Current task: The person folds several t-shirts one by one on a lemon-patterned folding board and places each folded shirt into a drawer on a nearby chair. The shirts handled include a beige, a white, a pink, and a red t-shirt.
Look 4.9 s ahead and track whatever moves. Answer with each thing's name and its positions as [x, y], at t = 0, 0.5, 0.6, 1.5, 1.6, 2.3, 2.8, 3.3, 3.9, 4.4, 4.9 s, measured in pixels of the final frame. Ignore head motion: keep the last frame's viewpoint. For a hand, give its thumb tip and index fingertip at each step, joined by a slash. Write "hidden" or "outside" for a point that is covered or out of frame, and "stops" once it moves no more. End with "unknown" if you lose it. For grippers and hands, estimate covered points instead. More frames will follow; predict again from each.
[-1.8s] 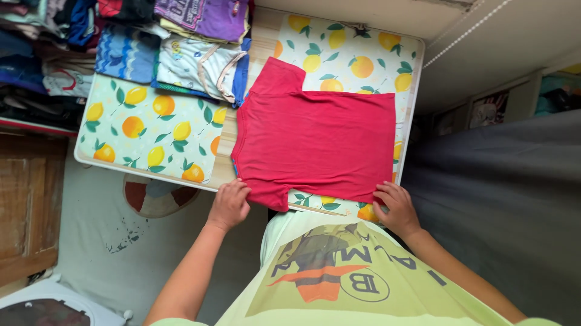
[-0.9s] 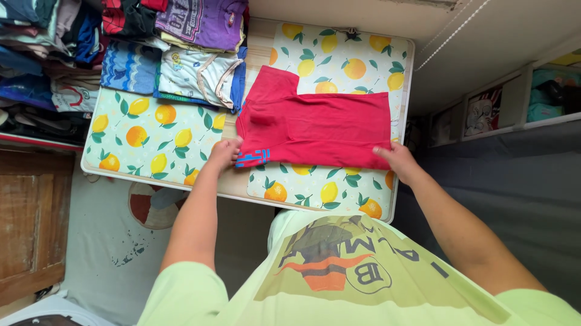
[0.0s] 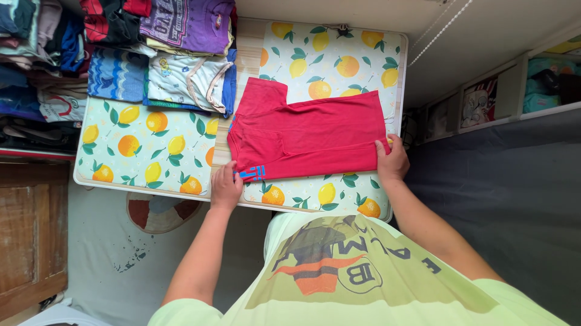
red t-shirt: [307, 136] [308, 134] [306, 133] [308, 134] [307, 134] [308, 134] [308, 136] [318, 158] [318, 160] [316, 174] [319, 175]
left hand: [238, 174]/[234, 161] [280, 167]/[267, 146] [269, 171]/[255, 148] [276, 145]/[284, 131] [275, 146]/[278, 135] [270, 169]/[263, 166] [267, 176]/[269, 167] [267, 143]/[265, 140] [261, 122]/[257, 116] [254, 191]/[253, 177] [254, 188]/[252, 171]
right hand: [377, 143]/[389, 137] [311, 180]/[313, 152] [333, 172]/[342, 145] [356, 169]/[369, 143] [356, 169]/[369, 143] [356, 169]/[369, 142] [347, 179]/[352, 154] [373, 144]/[373, 136] [385, 135]/[385, 131] [352, 178]/[351, 167] [287, 183]/[284, 176]

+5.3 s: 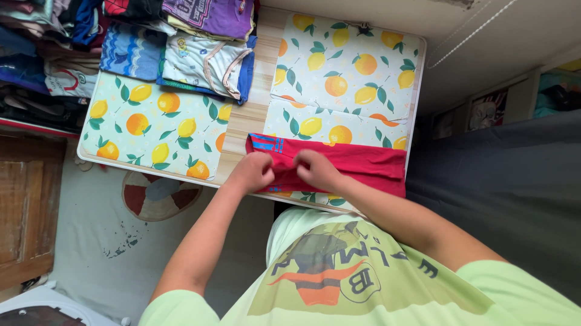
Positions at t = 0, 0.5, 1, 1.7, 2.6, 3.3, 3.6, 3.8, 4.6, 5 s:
red t-shirt: [330, 167] [330, 167] [327, 167] [327, 168] [364, 167] [369, 168] [362, 160] [355, 148] [355, 154] [353, 157]
left hand: [271, 171]/[269, 161] [279, 152]/[274, 138] [288, 161]/[281, 138] [267, 161]/[255, 156] [359, 177]/[361, 165] [336, 176]/[341, 147] [336, 175]/[334, 142] [334, 170]/[321, 145] [342, 169]/[340, 146] [346, 161]/[338, 132]
right hand: [299, 168]/[297, 164] [304, 153]/[308, 140] [372, 170]/[389, 147] [361, 176]/[366, 159] [384, 161]/[383, 154] [370, 170]/[385, 148] [365, 162]/[379, 136] [382, 140]/[391, 121] [357, 181]/[373, 153] [358, 170]/[377, 144]

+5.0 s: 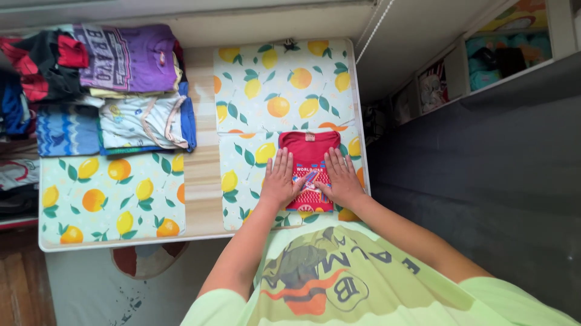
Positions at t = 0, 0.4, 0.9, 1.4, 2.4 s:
red t-shirt: [310, 171] [308, 169] [307, 176] [251, 218] outside
left hand: [303, 177]/[288, 152] [285, 146]/[273, 139] [287, 156]/[284, 154] [219, 228]/[228, 217] outside
right hand: [318, 182]/[328, 153] [338, 149]/[347, 142] [327, 152]/[327, 145] [270, 194]/[265, 187] [153, 305]/[137, 310]

